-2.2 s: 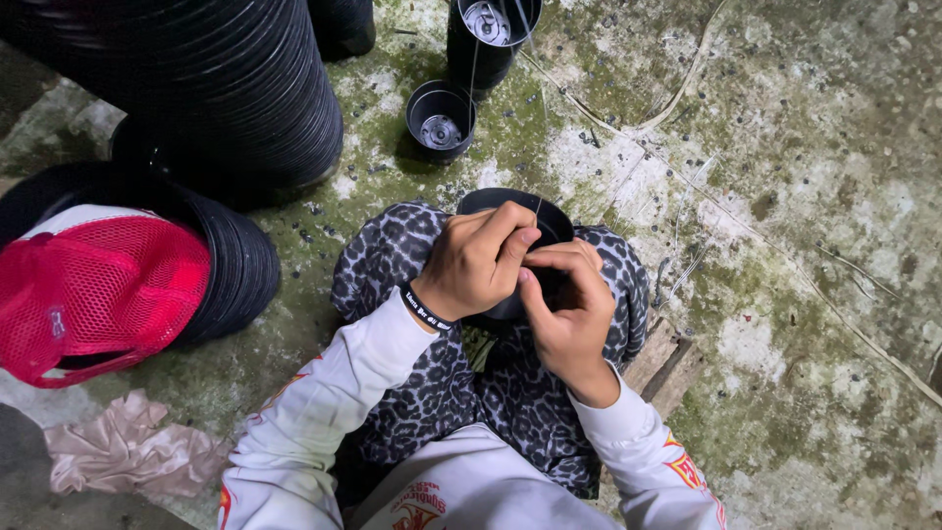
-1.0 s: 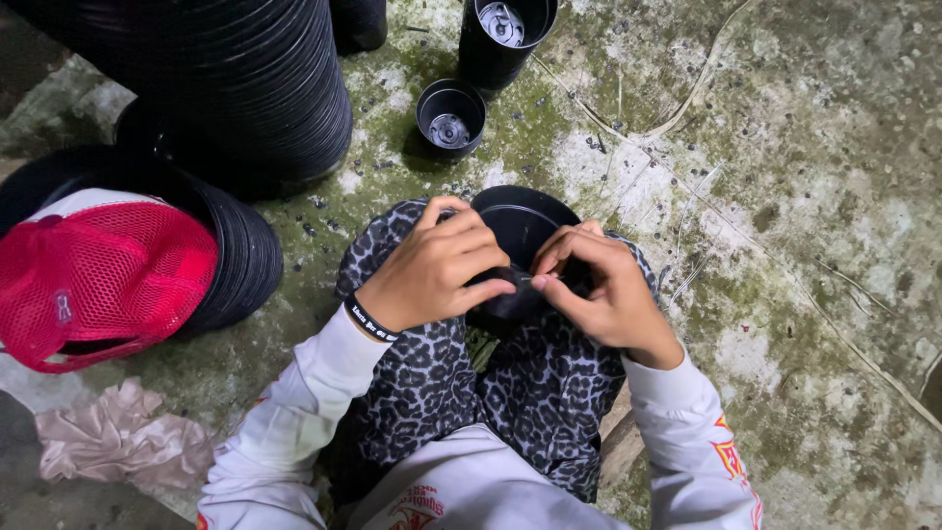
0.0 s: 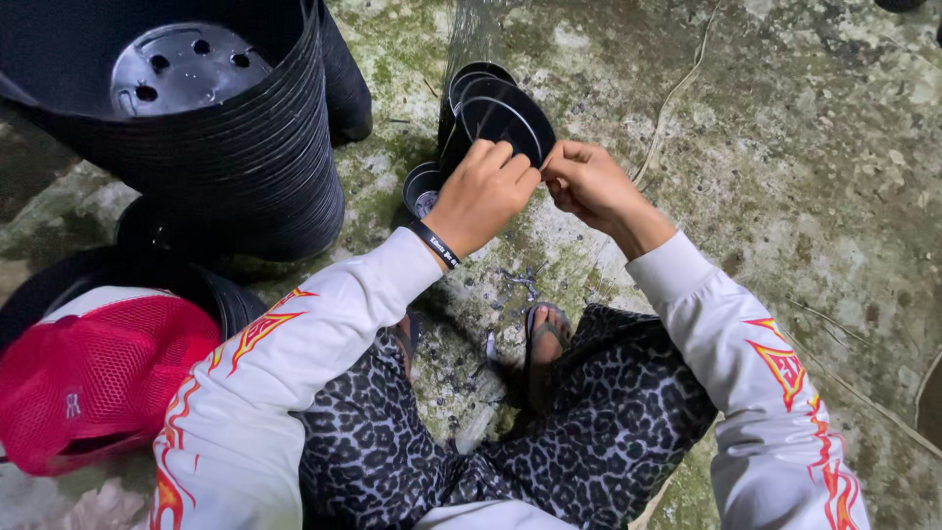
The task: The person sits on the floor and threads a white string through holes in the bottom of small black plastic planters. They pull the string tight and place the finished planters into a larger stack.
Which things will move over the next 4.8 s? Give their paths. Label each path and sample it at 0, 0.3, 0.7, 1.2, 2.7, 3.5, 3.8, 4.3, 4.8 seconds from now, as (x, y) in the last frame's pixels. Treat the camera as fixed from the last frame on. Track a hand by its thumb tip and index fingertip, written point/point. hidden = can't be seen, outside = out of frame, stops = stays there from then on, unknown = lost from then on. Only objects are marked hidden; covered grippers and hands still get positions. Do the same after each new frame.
small black plastic planter: (497, 130) (495, 136) (492, 149) (507, 145) (510, 204) (510, 214) (510, 216) (513, 217) (512, 208)
thin white string: (542, 168) (514, 129) (505, 130) (529, 139) (536, 141) (557, 100) (558, 95) (560, 98) (535, 107)
left hand: (524, 182)/(521, 185) (530, 193)/(527, 194) (528, 194)/(525, 195) (542, 204)/(547, 196) (525, 196)/(519, 175) (526, 184)/(518, 177) (529, 184)/(524, 175) (530, 183)/(528, 174) (523, 179)/(519, 174)
right hand: (544, 162)/(551, 170) (538, 167)/(549, 160) (538, 171)/(542, 174) (553, 165)/(548, 162) (532, 168)/(532, 164) (535, 165)/(536, 169) (538, 163)/(538, 168) (542, 160)/(539, 166) (535, 172)/(532, 168)

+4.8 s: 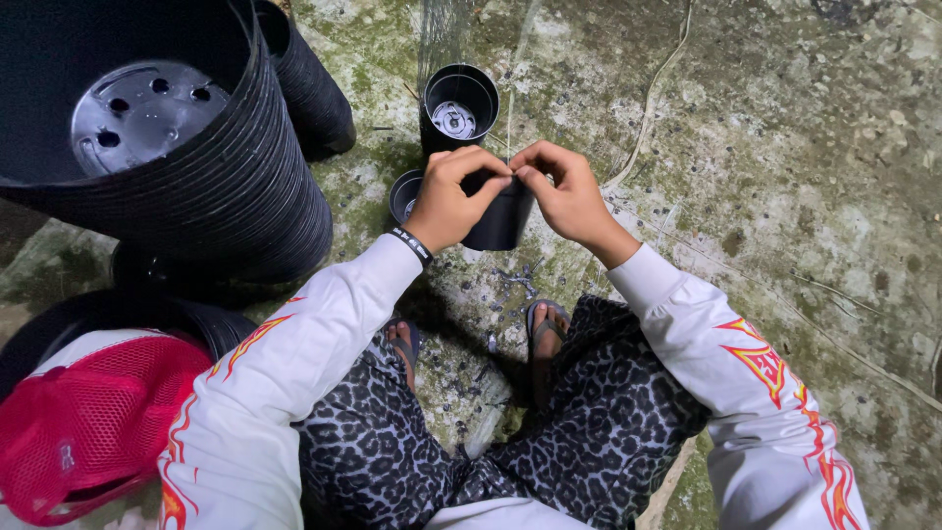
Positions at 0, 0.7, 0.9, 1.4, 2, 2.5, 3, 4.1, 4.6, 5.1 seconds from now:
small black plastic planter: (497, 211) (494, 204) (494, 203) (493, 198) (515, 142) (510, 162) (498, 181) (501, 174) (510, 166) (495, 199)
thin white string: (511, 106) (489, 148) (485, 148) (483, 132) (468, 123) (476, 129) (489, 136) (515, 147) (522, 142) (518, 124)
left hand: (504, 181)/(500, 176) (488, 195)/(494, 189) (488, 197)/(491, 193) (494, 181)/(486, 179) (494, 168)/(478, 166) (495, 177)/(494, 168) (502, 187)/(500, 160) (498, 189)/(493, 175) (496, 186)/(493, 169) (468, 217)/(473, 168)
right hand: (518, 172)/(515, 168) (504, 208)/(510, 193) (503, 210)/(509, 196) (501, 203)/(510, 190) (499, 192)/(507, 186) (507, 200)/(510, 190) (510, 205)/(517, 190) (508, 201)/(515, 189) (511, 199)/(518, 188) (528, 204)/(535, 194)

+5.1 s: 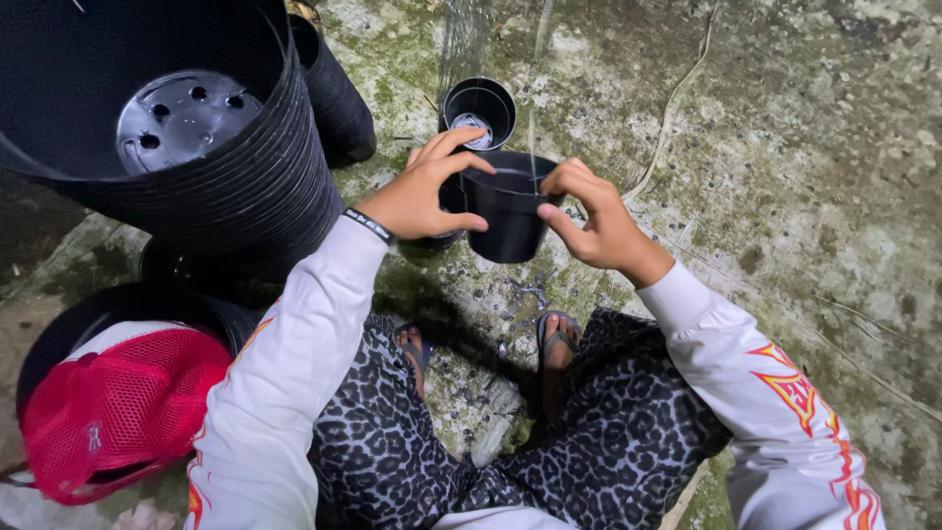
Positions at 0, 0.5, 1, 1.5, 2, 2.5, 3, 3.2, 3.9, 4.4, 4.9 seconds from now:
small black plastic planter: (509, 206) (508, 190) (513, 199) (531, 220) (494, 262) (495, 279) (496, 262) (504, 257) (503, 281) (495, 303) (509, 285)
thin white string: (534, 132) (569, 184) (522, 158) (514, 148) (474, 180) (459, 209) (472, 205) (475, 213) (465, 228) (459, 239) (462, 236)
left hand: (483, 223)/(489, 175) (495, 219)/(489, 201) (491, 221)/(488, 202) (494, 153)/(482, 141) (467, 55)/(483, 87) (451, 64)/(462, 103) (465, 81)/(486, 97) (479, 104)/(498, 126) (456, 83)/(474, 109) (452, 77)/(467, 105) (444, 61)/(463, 89)
right hand: (542, 212)/(549, 202) (540, 212)/(547, 161) (532, 238)/(535, 217) (529, 265)/(519, 233) (513, 305)/(503, 290) (486, 316)/(510, 300) (487, 302)/(505, 288) (489, 293)/(512, 282) (490, 316)/(503, 304) (482, 329)/(493, 317) (511, 325)/(501, 313)

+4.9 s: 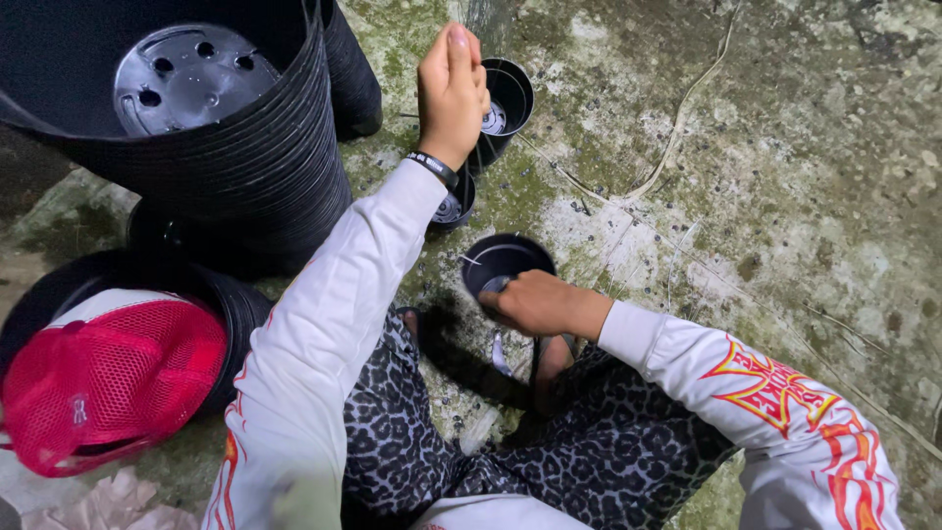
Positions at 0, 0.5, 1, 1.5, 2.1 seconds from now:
small black plastic planter: (506, 275) (576, 152) (528, 64) (509, 89) (511, 96)
left hand: (465, 32)/(481, 65) (485, 136)/(483, 132) (581, 370)/(579, 344) (568, 379)/(574, 345) (575, 369)/(581, 334)
right hand: (505, 316)/(496, 303) (574, 198)/(559, 171) (530, 118)/(519, 97) (490, 121)/(504, 121) (488, 128)/(496, 121)

